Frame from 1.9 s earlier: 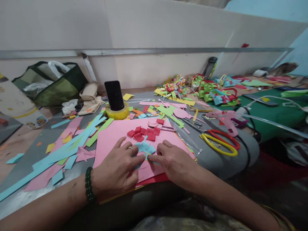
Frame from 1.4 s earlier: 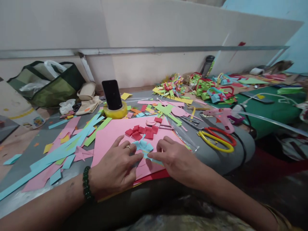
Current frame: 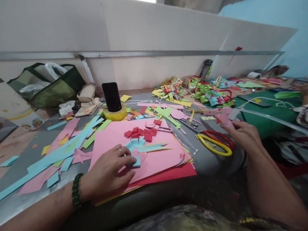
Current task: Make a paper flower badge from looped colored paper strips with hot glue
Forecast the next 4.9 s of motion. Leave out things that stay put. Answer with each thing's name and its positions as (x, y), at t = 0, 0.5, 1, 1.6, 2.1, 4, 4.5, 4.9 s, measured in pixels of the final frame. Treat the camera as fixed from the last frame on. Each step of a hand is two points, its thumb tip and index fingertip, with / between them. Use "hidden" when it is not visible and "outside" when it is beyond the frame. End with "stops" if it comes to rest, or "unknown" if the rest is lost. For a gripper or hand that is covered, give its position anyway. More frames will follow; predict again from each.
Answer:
pink hot glue gun: (222, 116) (202, 128) (164, 151) (159, 151) (160, 151) hidden (236, 111) (227, 117)
left hand: (132, 168)/(137, 166) (134, 172)/(138, 166) (135, 173)/(140, 166) (135, 174)/(138, 167) (135, 174)/(138, 166) (136, 175)/(139, 167) (136, 167)/(141, 169) (133, 164)/(137, 168)

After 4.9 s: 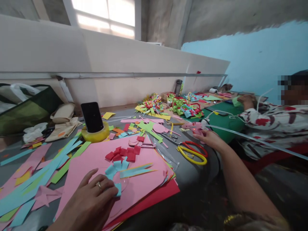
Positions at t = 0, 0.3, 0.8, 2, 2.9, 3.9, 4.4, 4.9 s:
blue paper flower badge: (117, 173) (116, 174) (114, 174) (110, 176) (115, 172) stops
green forked paper strip: (153, 133) (153, 133) (150, 131) (128, 160) (132, 181) (136, 182) (126, 180) (135, 182)
left hand: (113, 193)/(117, 196) (111, 204)/(122, 196) (112, 200)/(119, 196) (106, 182)/(110, 178) (114, 205)/(122, 187) (115, 206)/(122, 189) (114, 206)/(123, 184) (113, 206)/(123, 182)
right hand: (191, 135)/(199, 138) (170, 138)/(171, 141) (157, 133)/(159, 132) (130, 160)/(128, 154) (139, 174)/(131, 163) (149, 172)/(142, 163) (140, 186)/(125, 183) (167, 156)/(154, 157)

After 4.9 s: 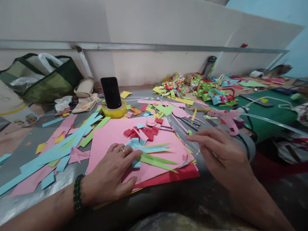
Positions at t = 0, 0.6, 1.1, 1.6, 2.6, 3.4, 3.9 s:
blue paper flower badge: (136, 149) (136, 149) (136, 149) (136, 150) (124, 144) (120, 146) (116, 148)
green forked paper strip: (155, 161) (147, 158) (144, 157) (152, 158) (131, 169) (126, 171) (120, 176)
small pink paper strip: (141, 133) (141, 133) (141, 133) (141, 133) (159, 137) (148, 118) hidden
left hand: (134, 176)/(143, 158) (133, 176)/(142, 163) (134, 179)/(139, 168) (130, 151)/(125, 150) (119, 142)/(128, 132) (115, 146)/(121, 140) (113, 148)/(120, 143)
right hand: (198, 143)/(182, 141) (159, 162)/(148, 162) (156, 158)/(149, 160) (156, 144)/(155, 144) (167, 139)/(156, 137) (150, 119)/(151, 121) (146, 149)/(141, 144)

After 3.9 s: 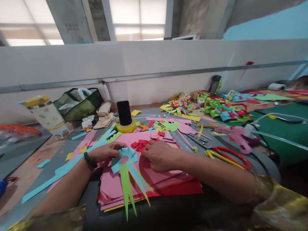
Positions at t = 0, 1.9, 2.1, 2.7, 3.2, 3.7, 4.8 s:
blue paper flower badge: (125, 159) (131, 150) (137, 147) (140, 155) (142, 160) (148, 158) (145, 160)
green forked paper strip: (127, 185) (142, 178) (151, 174) (147, 182) (145, 187) (152, 188) (150, 187)
left hand: (122, 159)/(128, 155) (127, 148)/(132, 136) (131, 147)/(138, 132) unknown
right hand: (150, 162)/(146, 157) (173, 110)/(158, 107) (162, 120)/(138, 136) (192, 118)/(191, 124) (178, 147)/(173, 143) (179, 171)/(167, 170) (225, 136)/(235, 141)

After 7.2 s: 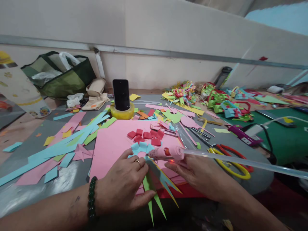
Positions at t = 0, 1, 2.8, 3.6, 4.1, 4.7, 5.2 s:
pink hot glue gun: (168, 153) (172, 161) hidden (236, 134) stops
green forked paper strip: (149, 191) (149, 189) (150, 188) (150, 186) (149, 185) stops
red paper loop: hidden hidden hidden (163, 136) (159, 136) (150, 153) (149, 154)
left hand: (155, 190)/(146, 178) (154, 191)/(148, 176) (149, 188)/(150, 177) (153, 188)/(147, 179) (154, 187)/(145, 179) stops
right hand: (168, 163)/(168, 166) (176, 168)/(159, 165) unknown

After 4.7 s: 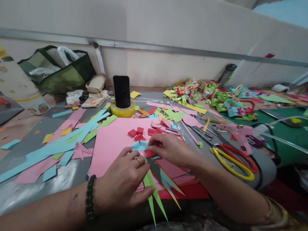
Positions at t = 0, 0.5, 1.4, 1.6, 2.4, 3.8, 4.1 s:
green forked paper strip: (151, 185) (150, 185) (149, 181) (149, 181) (150, 184) (141, 198) hidden
red paper loop: (151, 153) (150, 154) (151, 153) (150, 153) (151, 153) (153, 154) (152, 159)
left hand: (154, 187)/(147, 176) (155, 186)/(147, 176) (156, 181)/(147, 162) (156, 180)/(146, 163) (152, 177)/(148, 159) (153, 205)/(142, 192) (152, 190)/(136, 188)
right hand: (152, 147)/(149, 149) (153, 149)/(151, 151) (153, 148)/(152, 149) (152, 149)/(151, 148) (158, 149)/(154, 151) (218, 153)/(212, 151) (255, 148)/(266, 158)

